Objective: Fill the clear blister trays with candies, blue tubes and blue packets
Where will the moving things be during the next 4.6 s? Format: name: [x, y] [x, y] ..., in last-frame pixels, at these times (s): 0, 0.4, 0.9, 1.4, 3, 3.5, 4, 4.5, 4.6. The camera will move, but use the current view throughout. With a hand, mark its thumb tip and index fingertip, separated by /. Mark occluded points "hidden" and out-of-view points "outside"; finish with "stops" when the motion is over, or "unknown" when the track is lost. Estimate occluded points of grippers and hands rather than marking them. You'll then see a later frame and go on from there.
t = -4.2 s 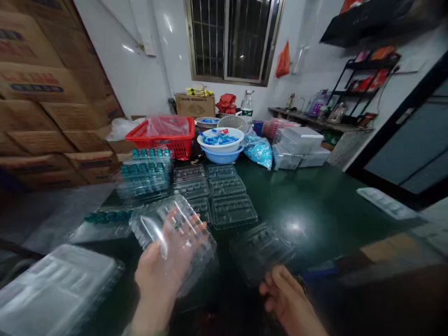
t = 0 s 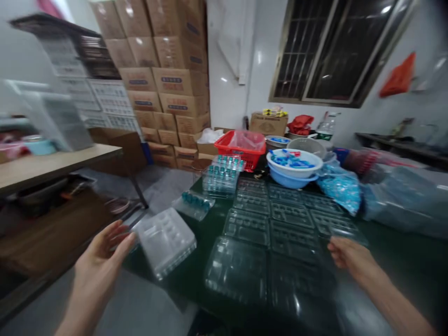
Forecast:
stack of clear blister trays: [167, 241] [162, 245] [160, 239] [166, 253] [199, 261] [228, 258] [257, 254] [298, 298] [303, 297]
clear blister tray: hidden hidden hidden hidden [274, 258] [378, 264] [363, 256] stops
left hand: [132, 239]/[117, 225] [145, 256]/[138, 249] [149, 244]/[138, 235] [156, 252]/[161, 244] [184, 261]/[191, 246] unknown
right hand: [325, 237]/[328, 242] [181, 234]/[185, 231] [186, 228]/[183, 234] [189, 238]/[189, 236] [300, 248]/[307, 264] [396, 281]/[404, 291] [352, 293]/[350, 296] [306, 327]/[307, 328] [315, 332]/[322, 335]

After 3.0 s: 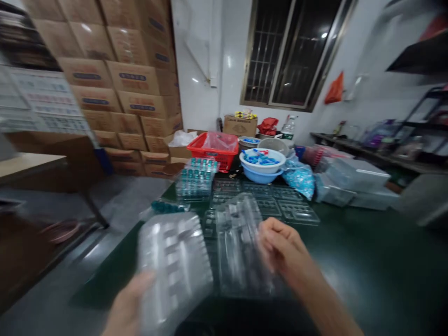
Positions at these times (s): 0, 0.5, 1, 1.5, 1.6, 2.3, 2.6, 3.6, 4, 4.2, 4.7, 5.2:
stack of clear blister trays: [175, 269] [204, 258] [231, 249] [263, 277] [267, 275] [245, 252] [256, 256] [286, 268] [291, 263] [293, 261] [299, 254] [315, 273]
clear blister tray: [243, 246] [327, 237] [317, 233] stops
clear blister tray: hidden hidden hidden hidden hidden hidden hidden [376, 278] [363, 216] [338, 207] [350, 209] [350, 209]
right hand: [265, 234]/[271, 247] [340, 248]/[345, 254] [309, 263]/[308, 267] [272, 300]/[274, 300] [279, 301]/[284, 301] [355, 295]/[358, 305] [349, 301]/[351, 318] [400, 283]/[410, 298] [374, 221]/[368, 221] [353, 212]/[347, 211] [326, 239]/[325, 245] [331, 297]/[337, 302]

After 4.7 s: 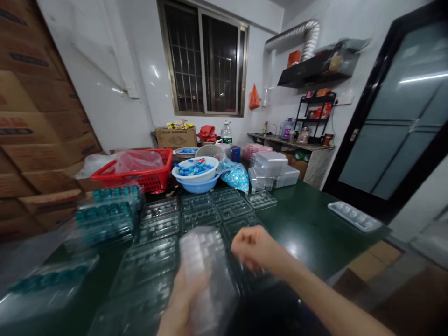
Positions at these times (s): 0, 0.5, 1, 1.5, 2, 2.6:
stack of clear blister trays: [208, 275] [214, 293] [199, 273] [200, 278] [223, 299] [207, 279]
clear blister tray: hidden hidden [291, 213] [277, 217] stops
left hand: [209, 272]/[203, 256] [222, 292]/[215, 267] [188, 282]/[190, 271] [202, 276]/[201, 256] [235, 284]/[232, 264] [194, 279]/[196, 275]
right hand: [235, 243]/[239, 247] [223, 316]/[232, 315] [295, 219]/[300, 223] [274, 222]/[274, 228] [229, 305]/[234, 309] [335, 246]/[341, 250]

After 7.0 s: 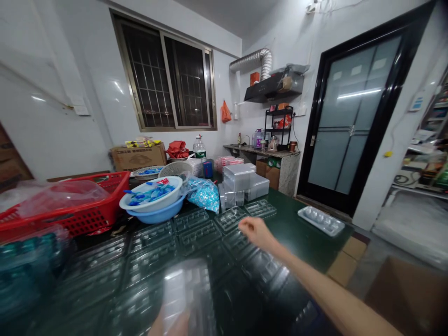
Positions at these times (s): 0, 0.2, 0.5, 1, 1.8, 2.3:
stack of clear blister trays: hidden [206, 303] outside [202, 316] [230, 309] [244, 317]
clear blister tray: hidden hidden hidden [280, 219] [285, 228] [285, 228]
right hand: [241, 233]/[240, 236] outside/[213, 329] outside [291, 223]/[294, 228] outside outside

